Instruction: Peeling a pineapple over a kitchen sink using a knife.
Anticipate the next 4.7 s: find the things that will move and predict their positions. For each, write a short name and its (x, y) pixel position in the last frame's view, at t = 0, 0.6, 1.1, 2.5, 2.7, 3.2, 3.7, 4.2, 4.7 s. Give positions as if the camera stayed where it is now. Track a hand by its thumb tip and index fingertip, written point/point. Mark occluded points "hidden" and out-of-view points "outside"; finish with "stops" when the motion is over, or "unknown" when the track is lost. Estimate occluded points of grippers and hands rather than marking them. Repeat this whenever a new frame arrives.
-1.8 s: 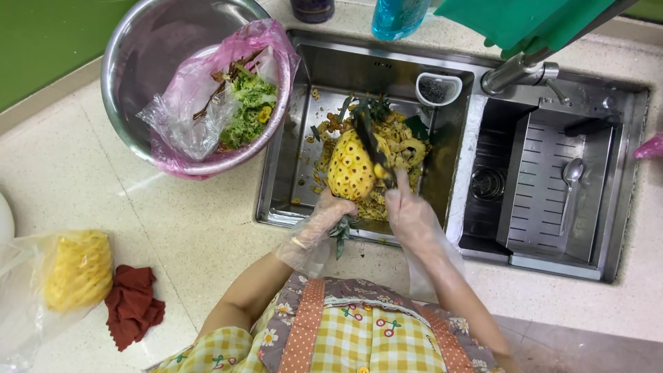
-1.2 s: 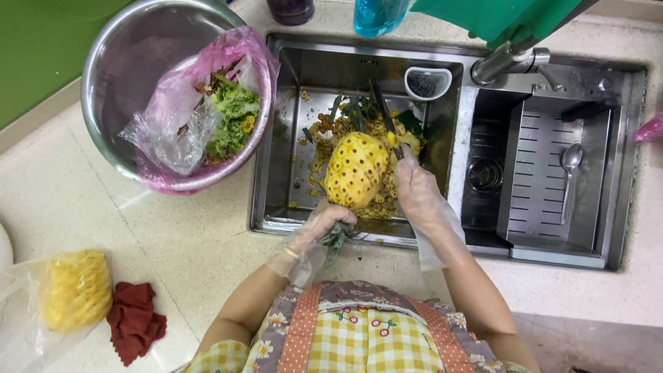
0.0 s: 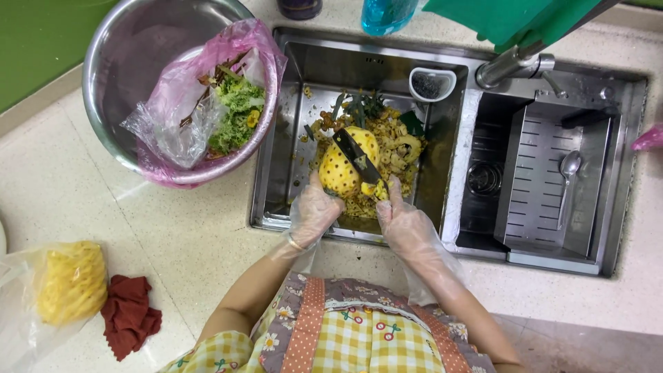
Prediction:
peeled pineapple with leafy crown: (346, 166) (357, 168) (358, 181) (353, 172) (347, 151) (348, 160) (380, 188) (373, 185) (364, 187)
large dark-bladed knife: (366, 172) (384, 133) (395, 146) (380, 141) (356, 192) (360, 175) (377, 125) (411, 149) (398, 147)
left hand: (337, 201)/(321, 173) (352, 212)/(341, 173) (345, 220)/(343, 196) (345, 213)/(352, 208) (340, 195)/(339, 197) (343, 202)/(337, 206) (347, 236)/(362, 232) (365, 237)/(371, 188) (357, 226)/(358, 188)
right hand: (382, 192)/(400, 169) (394, 173)/(402, 161) (402, 163)/(398, 180) (392, 176)/(408, 150) (380, 225)/(398, 188) (377, 207)/(399, 173) (406, 161)/(389, 167) (426, 161)/(391, 175) (411, 183)/(403, 183)

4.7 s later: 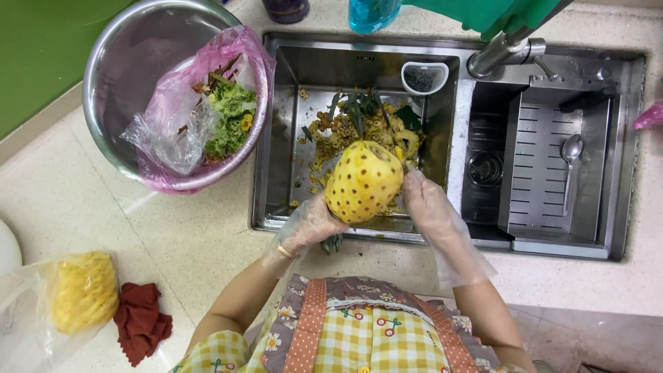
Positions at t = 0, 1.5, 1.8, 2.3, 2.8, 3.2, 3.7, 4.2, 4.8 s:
peeled pineapple with leafy crown: (363, 184) (368, 149) (369, 146) (362, 145) (364, 141) (370, 148) (366, 161) (355, 150) (379, 167)
large dark-bladed knife: (395, 143) (365, 190) (361, 182) (381, 201) (365, 191) (364, 169) (386, 193) (369, 182) (418, 130)
left hand: (358, 223)/(357, 185) (357, 190)/(360, 188) (359, 187)/(364, 180) (355, 195)/(342, 160) (365, 191)/(350, 157) (358, 191)/(341, 164) (335, 199)/(324, 158) (329, 189)/(311, 148) (346, 209)/(336, 171)
right hand: (408, 178)/(402, 179) (383, 228)/(380, 213) (371, 213)/(386, 192) (398, 227)/(373, 226) (380, 233)/(387, 212) (376, 203)/(384, 192) (402, 212)/(368, 221) (375, 215)/(391, 198) (427, 173)/(392, 171)

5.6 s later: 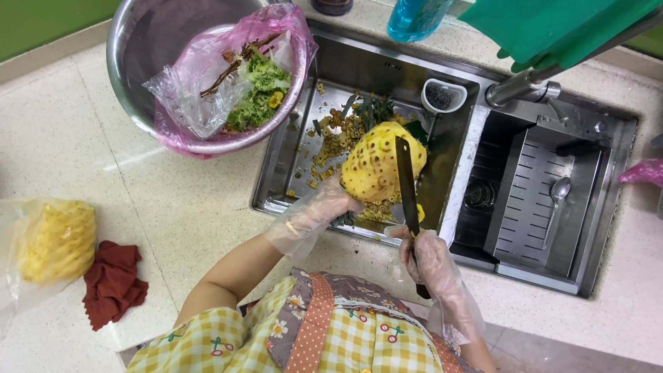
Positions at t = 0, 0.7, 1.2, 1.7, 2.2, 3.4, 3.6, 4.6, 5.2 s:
peeled pineapple with leafy crown: (382, 164) (378, 151) (382, 163) (376, 166) (381, 170) (377, 162) (379, 173) (386, 154) (400, 163)
large dark-bladed knife: (410, 202) (391, 184) (409, 178) (420, 201) (420, 197) (424, 206) (423, 195) (450, 194) (408, 217)
left hand: (360, 210)/(364, 170) (366, 201)/(359, 164) (371, 200)/(366, 164) (370, 197)/(352, 153) (367, 197)/(359, 153) (356, 192)/(338, 147) (360, 194)/(339, 150) (364, 199)/(364, 177) (371, 198)/(375, 202)
right hand: (424, 232)/(393, 235) (399, 226)/(406, 218) (410, 207)/(400, 211) (436, 232)/(400, 242) (429, 231)/(395, 238) (444, 237)/(393, 251) (446, 219)/(397, 240) (461, 225)/(415, 223) (422, 243)/(390, 252)

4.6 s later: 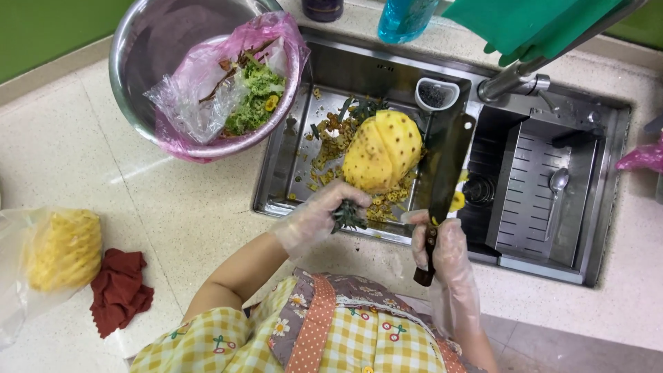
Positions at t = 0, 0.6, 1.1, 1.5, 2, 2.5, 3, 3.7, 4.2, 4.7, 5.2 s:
peeled pineapple with leafy crown: (380, 154) (393, 161) (377, 150) (386, 158) (389, 168) (387, 156) (382, 163) (391, 172) (389, 168) (382, 163) (385, 176)
large dark-bladed knife: (443, 189) (405, 215) (384, 200) (394, 185) (409, 214) (391, 201) (421, 189) (412, 193) (392, 160) (413, 204) (400, 185)
left hand: (361, 198)/(360, 178) (367, 197)/(371, 200) (367, 186)/(375, 188) (371, 198)/(374, 201) (362, 216)/(370, 199) (367, 210)/(369, 193) (357, 215)/(355, 167) (354, 212)/(353, 171) (354, 207)/(347, 162) (345, 197)/(341, 150) (356, 222)/(359, 179)
right hand: (456, 219)/(411, 219) (419, 238)/(389, 250) (390, 238)/(389, 239) (404, 218)/(388, 228) (428, 236)/(398, 253) (400, 241)/(395, 249) (429, 224)/(403, 239) (420, 232)/(397, 243) (401, 201)/(398, 218) (429, 236)/(403, 248) (414, 223)/(391, 236)

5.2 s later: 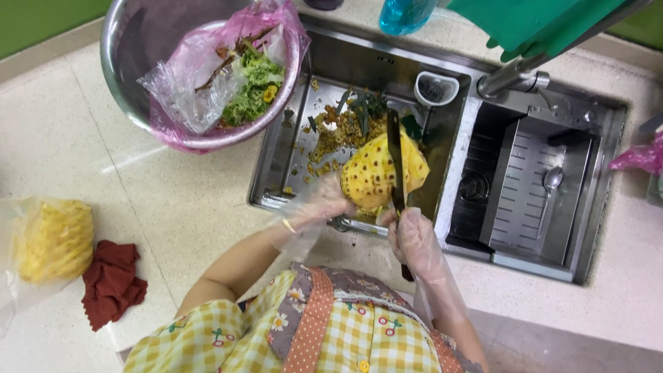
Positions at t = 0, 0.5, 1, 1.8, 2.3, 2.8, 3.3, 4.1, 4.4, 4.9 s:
peeled pineapple with leafy crown: (383, 170) (381, 152) (378, 162) (374, 149) (374, 151) (389, 157) (392, 158) (392, 157) (389, 160) (394, 168)
large dark-bladed knife: (398, 179) (392, 185) (414, 188) (395, 179) (449, 169) (408, 213) (405, 220) (388, 178) (417, 194) (406, 187)
left hand: (353, 216)/(357, 172) (362, 194)/(356, 158) (371, 192)/(352, 152) (364, 176)/(339, 137) (362, 186)/(338, 139) (358, 187)/(362, 194) (357, 186)/(360, 194) (365, 194)/(369, 199) (368, 207)/(370, 190) (360, 214)/(363, 172)
right hand: (411, 218)/(388, 230) (397, 224)/(399, 231) (418, 219)/(393, 233) (398, 225)/(389, 234) (444, 203)/(412, 215) (423, 243)/(396, 254) (421, 248)/(394, 260) (394, 216)/(389, 229) (421, 229)/(397, 241) (421, 220)/(392, 237)

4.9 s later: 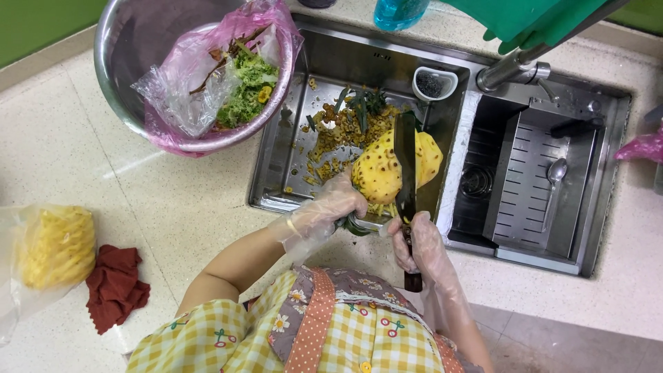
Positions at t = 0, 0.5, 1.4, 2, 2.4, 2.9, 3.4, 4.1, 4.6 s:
peeled pineapple with leafy crown: (394, 167) (388, 157) (390, 167) (386, 161) (381, 157) (379, 162) (375, 152) (372, 161) (373, 151)
large dark-bladed knife: (406, 186) (387, 176) (406, 183) (398, 167) (410, 195) (399, 179) (389, 178) (412, 193) (396, 180)
left hand: (361, 214)/(363, 172) (362, 206)/(349, 159) (353, 201)/(349, 150) (352, 195)/(344, 148) (350, 192)/(335, 139) (371, 194)/(364, 154) (365, 186)/(345, 139) (368, 186)/(335, 145) (367, 180)/(327, 134)
right hand: (422, 220)/(392, 237) (392, 217)/(397, 224) (415, 222)/(394, 236) (402, 207)/(395, 214) (421, 221)/(392, 236) (410, 218)/(385, 228) (393, 217)/(396, 226) (418, 226)/(389, 237) (402, 229)/(394, 234)

